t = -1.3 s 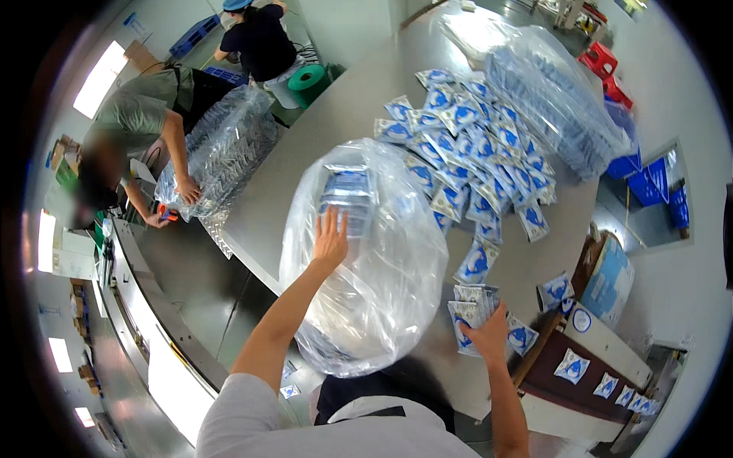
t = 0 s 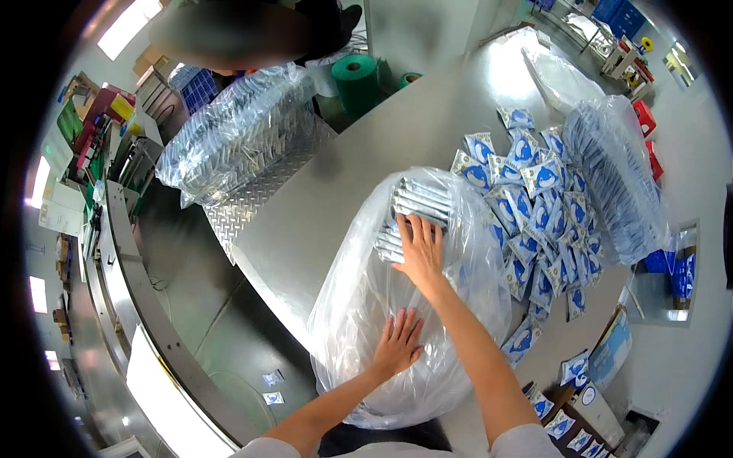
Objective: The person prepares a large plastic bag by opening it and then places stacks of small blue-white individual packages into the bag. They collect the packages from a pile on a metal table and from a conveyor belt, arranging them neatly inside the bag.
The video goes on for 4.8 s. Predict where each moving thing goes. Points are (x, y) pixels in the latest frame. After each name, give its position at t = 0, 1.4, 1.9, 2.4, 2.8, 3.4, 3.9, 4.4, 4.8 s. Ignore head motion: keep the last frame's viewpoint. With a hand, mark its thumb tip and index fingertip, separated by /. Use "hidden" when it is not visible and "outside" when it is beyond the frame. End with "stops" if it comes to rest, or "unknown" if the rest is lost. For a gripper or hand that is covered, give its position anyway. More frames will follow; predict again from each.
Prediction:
stack of blue-white packets: hidden (532, 401) (537, 408) (496, 413) (478, 411) (481, 411) (516, 380) (410, 312) (426, 340)
left hand: (421, 348)/(420, 321) (483, 434)/(485, 427) (505, 432)/(504, 421) (496, 430)/(500, 414) (470, 429)/(490, 400) (471, 443)/(480, 425) (410, 373)/(409, 359) (401, 320)/(401, 304) (405, 276)/(405, 268)
right hand: (396, 262)/(402, 217) (564, 436)/(579, 416) (544, 421)/(547, 392) (486, 433)/(519, 409) (475, 414)/(502, 400) (465, 427)/(494, 398) (499, 396)/(534, 377) (421, 336)/(442, 294) (430, 362)/(446, 319)

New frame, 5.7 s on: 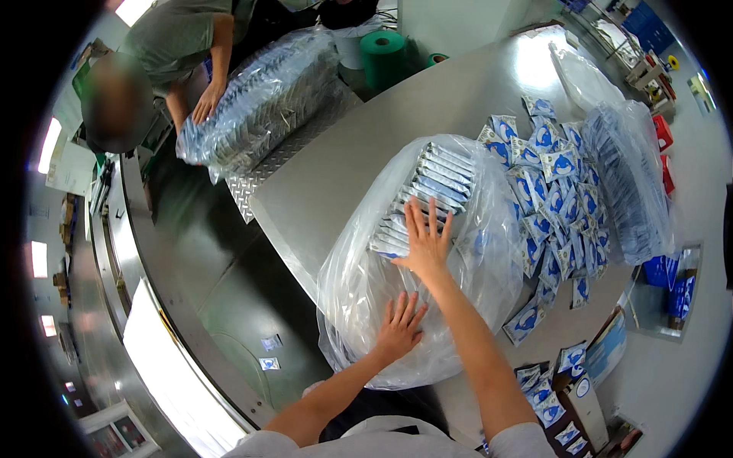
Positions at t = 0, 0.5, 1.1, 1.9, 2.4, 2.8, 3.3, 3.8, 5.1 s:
stack of blue-white packets: (396, 232) (416, 241) (416, 241) (416, 241) (416, 241) (416, 241) (416, 241) hidden hidden
stack of blue-white packets: (538, 392) (538, 392) (539, 389) (511, 375) (493, 375) (492, 374) (390, 275) (397, 258) (396, 272)
stack of blue-white packets: hidden hidden hidden hidden hidden hidden (537, 406) (537, 406) (511, 410)
left hand: (422, 333)/(425, 304) (404, 279)/(405, 262) (471, 409)/(473, 400) (502, 390)/(497, 382) (486, 382)/(486, 372) (430, 385)/(433, 375) (398, 349)/(408, 322) (391, 358)/(402, 328) (495, 427)/(501, 392)
right hand: (399, 260)/(411, 203) (416, 270)/(427, 226) (541, 403)/(558, 376) (501, 396)/(525, 372) (478, 394)/(518, 370) (480, 379)/(513, 365) (391, 294)/(399, 256) (380, 288)/(406, 230) (484, 424)/(513, 394)

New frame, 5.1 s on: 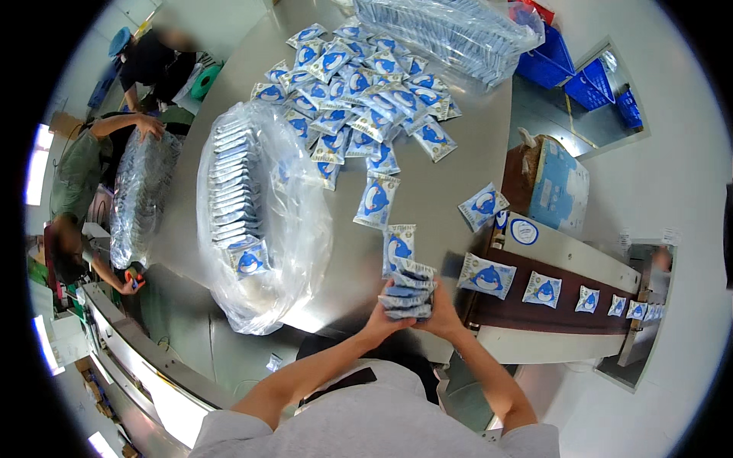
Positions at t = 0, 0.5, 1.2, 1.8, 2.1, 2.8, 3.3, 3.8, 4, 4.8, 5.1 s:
large clear plastic bag: (263, 218) (263, 218) (263, 218) (268, 213) (281, 215) (258, 217) (258, 217) (255, 212) (264, 214) (264, 215) (258, 220)
stack of blue-white packets: (408, 291) (369, 291) (247, 276) (245, 261) (244, 250) (241, 258) (241, 258) (241, 258) (241, 258) hidden hidden
stack of blue-white packets: hidden hidden hidden (454, 268) (454, 268) (454, 268) (457, 271) (421, 301) (336, 265) (252, 281) (234, 291)
left hand: (414, 319)/(400, 280) (338, 335)/(338, 323) (260, 260)/(254, 247) (238, 290)/(213, 290) (258, 325)/(257, 321) (330, 312)/(330, 292) (432, 327)/(432, 320) (243, 318)/(217, 312) (247, 311)/(221, 322) (252, 327)/(251, 319) (235, 325)/(212, 319)
right hand: (407, 321)/(422, 276) (373, 311)/(383, 271) (263, 301)/(261, 253) (256, 269)/(240, 245) (247, 259)/(231, 241) (478, 262)/(483, 230) (461, 284)/(454, 255) (411, 313)/(439, 282) (333, 304)/(345, 253) (255, 297)/(249, 282) (253, 304)/(236, 281)

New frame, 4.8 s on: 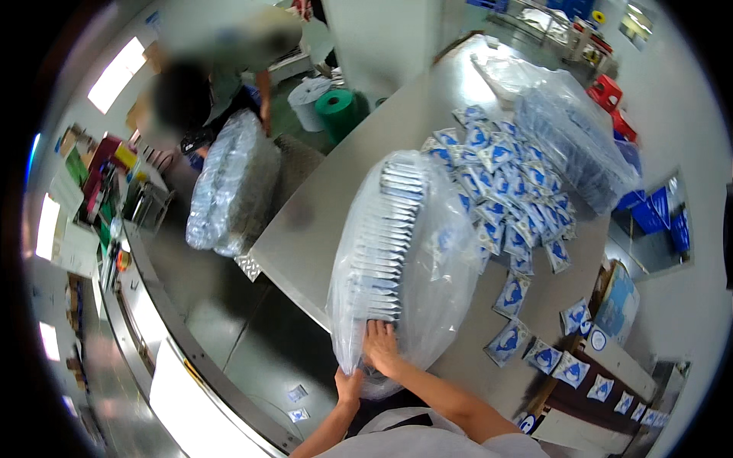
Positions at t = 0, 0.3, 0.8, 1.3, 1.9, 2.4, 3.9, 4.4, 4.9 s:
stack of blue-white packets: (376, 326) (369, 334) (384, 347) (384, 347) (384, 347) (384, 347) hidden hidden hidden
stack of blue-white packets: hidden (542, 356) (542, 356) (537, 356) (508, 362) (487, 359) (414, 357) stops
left hand: (361, 369)/(358, 360) (343, 362)/(318, 349) (469, 379)/(476, 370) (496, 351)/(492, 333) (512, 372)/(499, 340) (454, 392)/(453, 370) (408, 347)/(409, 334) (436, 346)/(437, 346) (503, 393)/(503, 392)
right hand: (371, 341)/(370, 326) (379, 350)/(376, 326) (594, 380)/(597, 367) (541, 367)/(548, 348) (509, 368)/(523, 349) (485, 374)/(509, 344) (405, 375)/(401, 352) (605, 388)/(607, 377) (593, 393)/(599, 377)

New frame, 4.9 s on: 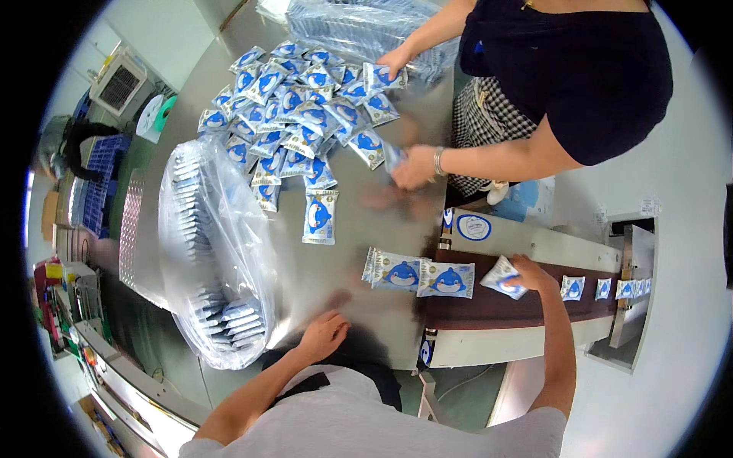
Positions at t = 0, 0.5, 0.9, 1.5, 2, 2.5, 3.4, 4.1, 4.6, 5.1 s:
stack of blue-white packets: (395, 270) (381, 292) (315, 279) (236, 289) (223, 284) stops
stack of blue-white packets: hidden hidden hidden hidden (419, 274) (419, 274) (370, 298) (360, 275) (293, 296) (337, 293)
blue-white packet: (320, 216) (320, 216) (320, 216) (320, 216) (320, 216) (320, 216) (328, 214) (285, 184) hidden hidden
left hand: (346, 328)/(347, 326) (317, 341)/(320, 336) (258, 323)/(246, 308) (187, 306)/(180, 300) (178, 292)/(167, 279) (291, 310)/(295, 297) (332, 217)/(313, 212) (294, 190)/(275, 163) (258, 283)/(261, 261) (200, 326)/(197, 319)
right hand: (508, 288)/(510, 265) (393, 310)/(399, 269) (314, 313)/(318, 280) (248, 303)/(230, 265) (222, 318)/(215, 283) (488, 288)/(492, 270) (379, 313)/(383, 289) (346, 285)/(358, 264) (281, 328)/(318, 260) (328, 305)/(341, 268)

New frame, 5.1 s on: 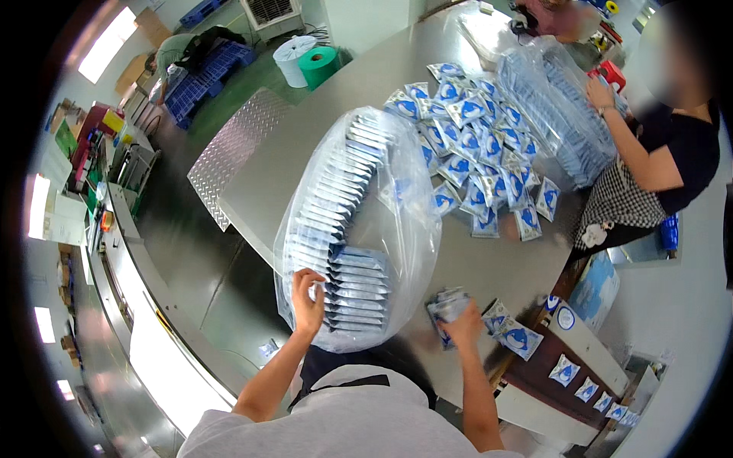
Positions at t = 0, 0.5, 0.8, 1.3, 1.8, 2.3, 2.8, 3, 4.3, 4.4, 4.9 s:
large clear plastic bag: (359, 231) (370, 231) (370, 235) (361, 231) (361, 231) (361, 231) (361, 231) (363, 230) (370, 230) (368, 230) (389, 246)
stack of blue-white packets: (450, 315) (389, 229) (363, 238) (364, 237) (371, 240) (371, 240) (371, 240) (371, 240) hidden hidden hidden
stack of blue-white packets: hidden (506, 328) (506, 328) (506, 328) (506, 328) (506, 328) (457, 337) (473, 314) (373, 201) (374, 204) (394, 230)
left hand: (319, 289)/(322, 281) (304, 254)/(283, 240) (305, 255)/(294, 244) (333, 233)/(324, 214) (381, 238)/(387, 226) (465, 365)/(465, 360) (418, 355)/(422, 350) (389, 317)/(397, 310) (307, 192)/(296, 180) (307, 193)/(296, 177) (419, 341)/(431, 336)
right hand: (440, 322)/(469, 298) (381, 244)/(395, 210) (353, 256)/(357, 216) (364, 264)/(380, 234) (539, 355)/(550, 341) (536, 340)/(533, 317) (452, 357)/(476, 331) (460, 325)/(481, 309) (350, 220)/(368, 185) (359, 234)/(376, 204) (553, 366)/(565, 355)

